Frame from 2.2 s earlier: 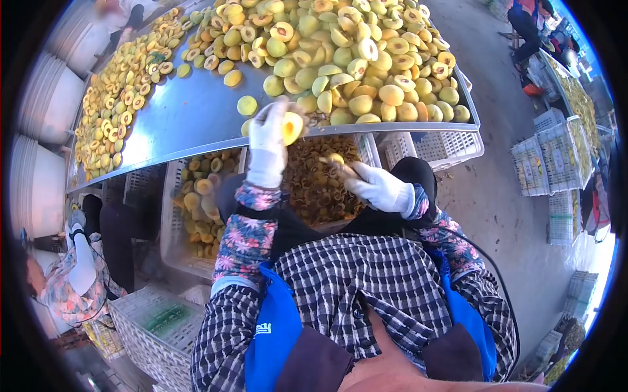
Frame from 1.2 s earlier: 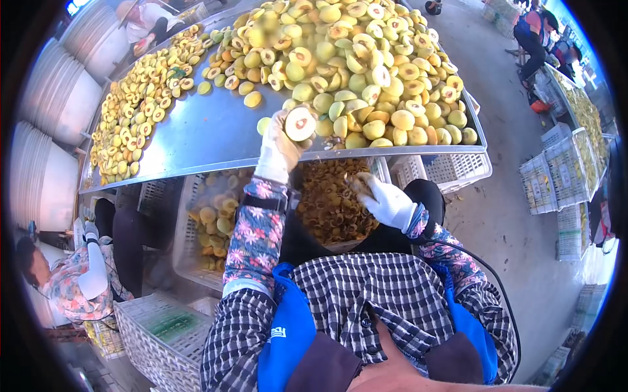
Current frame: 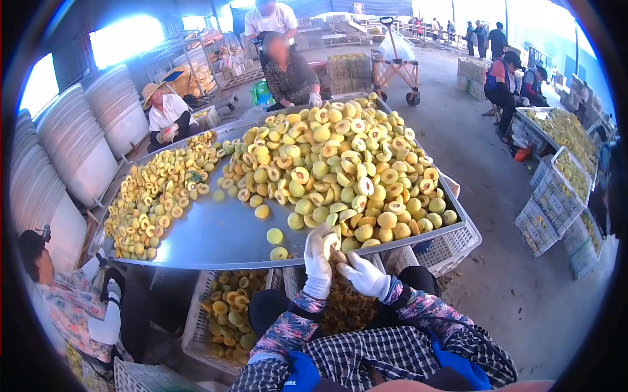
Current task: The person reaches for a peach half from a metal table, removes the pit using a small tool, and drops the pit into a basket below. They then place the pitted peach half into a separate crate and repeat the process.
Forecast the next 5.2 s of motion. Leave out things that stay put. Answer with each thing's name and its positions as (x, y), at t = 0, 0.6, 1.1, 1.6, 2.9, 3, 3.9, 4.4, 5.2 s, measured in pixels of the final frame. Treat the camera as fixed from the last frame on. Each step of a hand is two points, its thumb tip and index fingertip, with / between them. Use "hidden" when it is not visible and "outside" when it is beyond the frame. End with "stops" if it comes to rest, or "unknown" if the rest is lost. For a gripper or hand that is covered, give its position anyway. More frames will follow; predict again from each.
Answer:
wooden-handled pitting tool: (339, 257) (345, 265) (359, 299) (348, 302) (347, 294) (346, 294) (343, 271) (341, 256) (345, 261)
yellow peach half: (331, 244) (342, 249) (258, 262) hidden hidden hidden hidden hidden hidden
yellow peach half: (280, 255) (280, 255) (280, 255) hidden (274, 245) (253, 257) hidden hidden hidden
yellow peach half: (275, 236) (275, 236) (275, 236) (275, 236) (275, 236) (275, 236) (299, 228) (329, 249) (338, 249)
left hand: (315, 235)/(325, 230) (327, 231)/(342, 236) (262, 254)/(258, 250) (289, 249)/(278, 242) (261, 236)/(277, 232) (248, 251)/(256, 245) (287, 215)/(304, 218) (316, 234)/(331, 233) (329, 238)/(339, 236)
right hand: (338, 268)/(342, 262) (346, 264)/(347, 282) (363, 305)/(358, 295) (352, 309)/(353, 299) (351, 300)/(352, 297) (351, 301)/(352, 297) (349, 282)/(349, 272) (342, 268)/(348, 255) (345, 273)/(349, 262)

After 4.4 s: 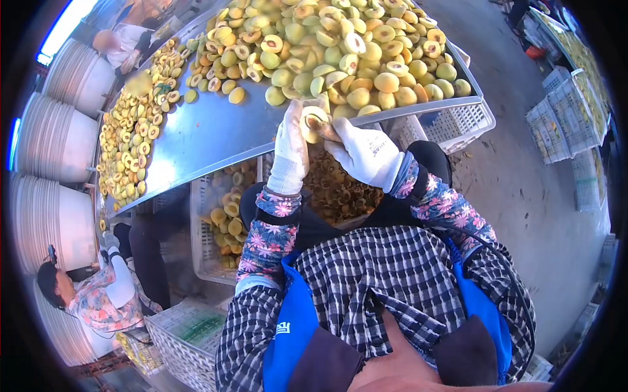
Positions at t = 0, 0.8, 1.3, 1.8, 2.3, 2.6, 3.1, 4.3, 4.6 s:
wooden-handled pitting tool: (328, 131) (334, 138) (345, 160) (334, 166) (350, 184) (348, 175) (295, 112) (307, 132) (322, 139)
yellow peach half: (313, 123) (323, 122) (329, 141) hidden hidden hidden hidden hidden hidden
yellow-green peach half: (276, 95) (276, 95) (276, 95) (276, 95) (276, 95) (273, 98) (264, 108) (294, 110) (312, 112)
left hand: (291, 107)/(312, 103) (307, 109)/(322, 106) (319, 121)/(338, 126) (290, 125)/(296, 129) (252, 115)/(244, 99) (281, 93)/(269, 85) (229, 99)/(258, 84) (272, 92)/(291, 94) (296, 95)/(308, 98)
right hand: (331, 148)/(336, 129) (335, 154)/(339, 139) (346, 153)/(342, 171) (341, 164)/(334, 183) (350, 187)/(346, 168) (356, 188)/(349, 168) (300, 125)/(304, 109) (307, 134)/(312, 149) (324, 131)/(322, 157)

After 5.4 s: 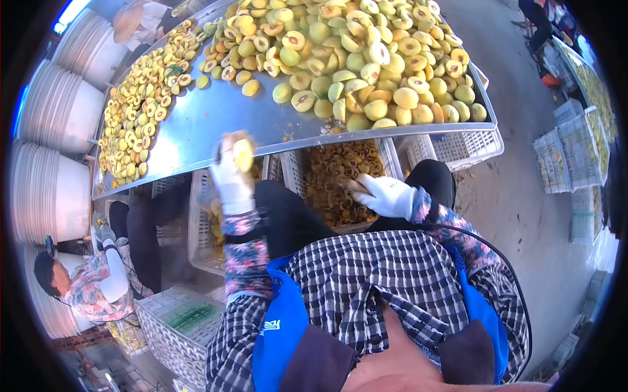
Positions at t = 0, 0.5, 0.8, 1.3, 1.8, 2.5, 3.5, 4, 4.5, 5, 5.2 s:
wooden-handled pitting tool: (353, 185) (359, 186) (358, 174) (327, 125) (334, 138) (325, 145) (351, 190) (359, 164) (323, 113) (332, 130) (333, 133)
yellow peach half: (303, 100) (303, 100) (291, 92) (308, 112) (318, 123) (320, 129) hidden hidden hidden hidden hidden
yellow-green peach half: (283, 93) (283, 93) (283, 93) (283, 93) (283, 93) (283, 93) (280, 88) (266, 86) (304, 106) (315, 111) (313, 122)
left hand: (233, 137)/(241, 134) (310, 102)/(296, 99) (300, 96)/(288, 86) (270, 108)/(300, 91) (294, 106)/(317, 102) (298, 108)/(317, 109) (287, 98)/(275, 80) (251, 80)/(267, 73) (268, 89)/(302, 78) (288, 92)/(318, 93) (284, 115)/(305, 99)
right hand: (356, 197)/(362, 187) (360, 198)/(367, 187) (360, 186)/(364, 176) (325, 140)/(336, 128) (332, 153)/(340, 142) (328, 150)/(327, 168) (357, 201)/(348, 186) (358, 176)/(352, 160) (326, 131)/(332, 110) (333, 147)/(337, 133) (333, 145)/(333, 142)

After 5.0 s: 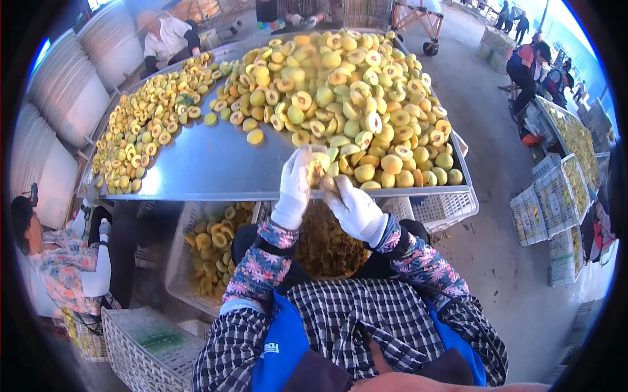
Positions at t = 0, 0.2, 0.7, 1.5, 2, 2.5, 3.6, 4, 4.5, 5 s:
wooden-handled pitting tool: (329, 184) (329, 187) (328, 189) (331, 195) (337, 197) (344, 219) (345, 206) (344, 193) (340, 199) (331, 204)
yellow-green peach half: (318, 167) (315, 175) (325, 171) (336, 178) (337, 184) (277, 189) hidden hidden hidden hidden
yellow peach half: (300, 138) (300, 138) (300, 138) (300, 138) (300, 138) (300, 138) (290, 146) (301, 176) (320, 182) (320, 192)
left hand: (299, 147)/(321, 152) (292, 165)/(309, 155) (302, 161)/(314, 160) (314, 163)/(322, 165) (320, 155)/(330, 168) (263, 167)/(272, 171) (291, 148)/(294, 142) (303, 177)/(284, 145) (301, 178)/(312, 159) (303, 173)/(322, 166)
right hand: (328, 198)/(332, 187) (328, 197)/(328, 195) (327, 202)/(330, 195) (331, 207)/(337, 202) (341, 198)/(332, 215) (347, 225)/(338, 226) (346, 216)/(345, 200) (343, 206)/(343, 196) (339, 211)/(341, 195) (332, 217)/(340, 202)

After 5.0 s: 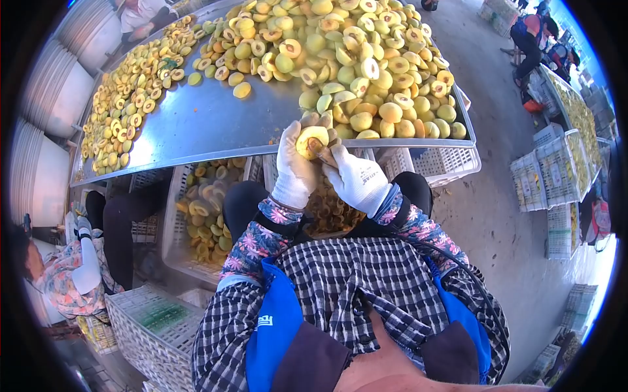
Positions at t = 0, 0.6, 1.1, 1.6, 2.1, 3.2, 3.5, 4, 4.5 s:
wooden-handled pitting tool: (326, 155) (338, 178) (383, 161) (515, 258) (492, 181) (407, 184) (407, 192) (436, 170) (363, 147)
yellow peach half: hidden hidden hidden hidden hidden hidden hidden (331, 91) (308, 110)
left hand: (292, 122)/(314, 114) (304, 120)/(321, 121) (196, 175)/(186, 168) (273, 74)/(264, 62) (297, 68)/(284, 53) (375, 54)/(366, 40) (355, 63)/(341, 59) (339, 100)/(328, 80) (288, 94)/(311, 91)
right hand: (327, 169)/(335, 153) (343, 168)/(335, 189) (390, 171)/(382, 166) (506, 295)/(503, 306) (502, 220)/(488, 213) (407, 197)/(409, 204) (405, 202)/(401, 197) (433, 171)/(424, 165) (365, 162)/(366, 147)

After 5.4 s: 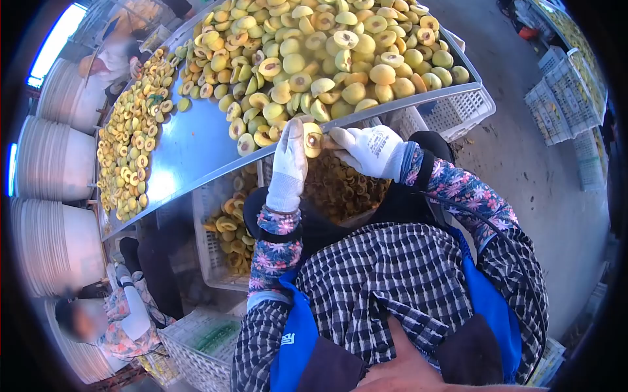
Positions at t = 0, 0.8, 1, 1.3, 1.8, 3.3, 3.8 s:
wooden-handled pitting tool: (331, 142) (320, 143) (328, 149) (323, 149) (321, 152) (328, 157) (321, 162)
left hand: (291, 124)/(306, 119) (272, 122)/(303, 115) (284, 117)/(311, 123) (271, 135)/(292, 119) (271, 129)/(296, 132) (289, 124)/(313, 133) (284, 129)/(306, 136)
right hand: (339, 155)/(334, 134) (327, 160)/(329, 144) (335, 163)/(339, 150) (328, 159)/(334, 155) (327, 167)/(334, 155) (329, 166)/(322, 165) (323, 174)/(320, 168)

